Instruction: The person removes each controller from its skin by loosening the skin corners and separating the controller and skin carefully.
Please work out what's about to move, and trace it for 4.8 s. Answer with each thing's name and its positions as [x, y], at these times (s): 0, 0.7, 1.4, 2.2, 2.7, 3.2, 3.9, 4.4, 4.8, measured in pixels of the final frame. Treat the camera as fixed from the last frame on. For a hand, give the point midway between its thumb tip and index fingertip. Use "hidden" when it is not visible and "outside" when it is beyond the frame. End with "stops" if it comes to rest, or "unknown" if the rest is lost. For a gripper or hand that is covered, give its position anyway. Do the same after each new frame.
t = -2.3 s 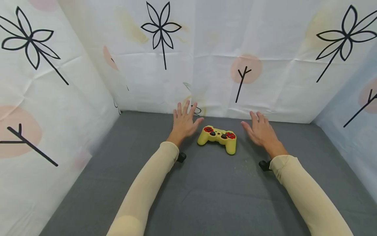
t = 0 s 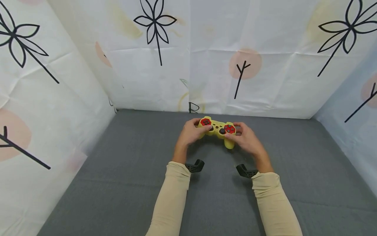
red game controller: [217, 128] [217, 124] [217, 129] [216, 130] [217, 133] [216, 135] stops
yellow silicone controller skin: [217, 130] [216, 125] [216, 131] [215, 132] [217, 134] [215, 136] stops
left hand: [207, 122] [209, 114] [214, 126] [212, 128] [215, 130] [214, 133] [212, 136] stops
right hand: [229, 130] [229, 124] [228, 126] [225, 132] [225, 131] [224, 136] [225, 136] [228, 136] [230, 137]

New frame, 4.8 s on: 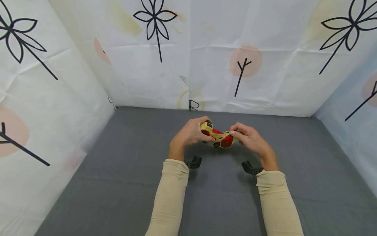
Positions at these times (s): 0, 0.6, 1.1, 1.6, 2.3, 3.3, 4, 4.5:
red game controller: [216, 135] [214, 134] [212, 132] [212, 132] [212, 131] [211, 115] [210, 115] [205, 111]
yellow silicone controller skin: [216, 136] [214, 136] [212, 136] [212, 135] [213, 134] [212, 118] [212, 118] [207, 113]
left hand: [213, 135] [211, 134] [207, 133] [207, 131] [207, 130] [205, 114] [204, 112] [199, 110]
right hand: [231, 135] [231, 135] [230, 138] [228, 138] [238, 129] [230, 115] [235, 115] [234, 115]

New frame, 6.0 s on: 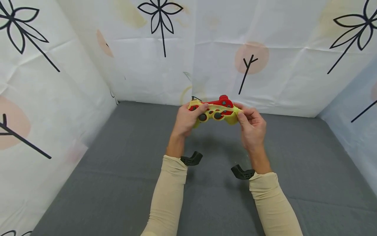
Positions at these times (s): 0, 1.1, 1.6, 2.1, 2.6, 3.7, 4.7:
red game controller: [211, 109] [222, 121] [227, 124] [231, 128] [232, 129] [226, 133] [234, 132]
yellow silicone controller skin: [212, 113] [221, 124] [225, 127] [230, 132] [231, 133] [225, 134] [232, 134]
left hand: [205, 107] [217, 118] [222, 120] [225, 124] [225, 127] [216, 120] [219, 121]
right hand: [238, 112] [235, 112] [233, 120] [237, 123] [236, 124] [230, 129] [239, 128]

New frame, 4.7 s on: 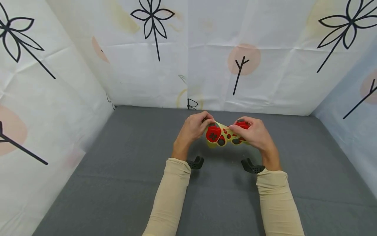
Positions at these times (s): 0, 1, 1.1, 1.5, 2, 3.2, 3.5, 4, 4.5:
red game controller: [228, 132] [234, 123] [234, 121] [237, 120] [233, 121] [238, 119] [239, 119] [233, 121] [235, 123]
yellow silicone controller skin: [226, 134] [232, 126] [232, 125] [235, 124] [231, 125] [236, 123] [236, 123] [230, 124] [232, 127]
right hand: [232, 128] [245, 119] [245, 118] [249, 115] [244, 116] [250, 114] [249, 115] [244, 115] [245, 116]

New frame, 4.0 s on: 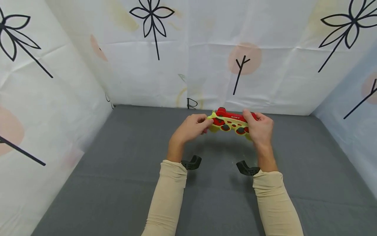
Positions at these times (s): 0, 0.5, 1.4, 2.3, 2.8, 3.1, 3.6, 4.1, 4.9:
red game controller: [233, 121] [235, 123] [234, 121] [229, 121] [221, 114] [218, 114] [217, 115] [219, 115] [220, 115]
yellow silicone controller skin: [231, 125] [233, 127] [231, 125] [228, 125] [221, 119] stops
left hand: [209, 125] [215, 115] [216, 121] [223, 121] [214, 114] [210, 113] [211, 115] [212, 114] [214, 115]
right hand: [245, 115] [246, 116] [244, 115] [238, 114] [236, 108] [229, 116] [227, 116] [230, 118] [228, 124]

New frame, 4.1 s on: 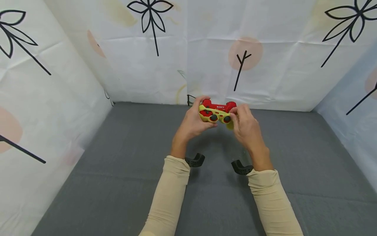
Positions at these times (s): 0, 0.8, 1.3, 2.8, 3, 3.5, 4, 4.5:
red game controller: [219, 111] [221, 112] [218, 113] [212, 110] [213, 109] [213, 108] [209, 106] [208, 105]
yellow silicone controller skin: [219, 116] [220, 117] [216, 119] [211, 118] [212, 117] [212, 116] [210, 113] [209, 112]
left hand: [213, 111] [214, 112] [212, 112] [202, 104] [202, 103] [202, 103] [198, 101] [197, 100]
right hand: [231, 114] [228, 121] [225, 125] [220, 124] [221, 117] [219, 115] [215, 114] [219, 112]

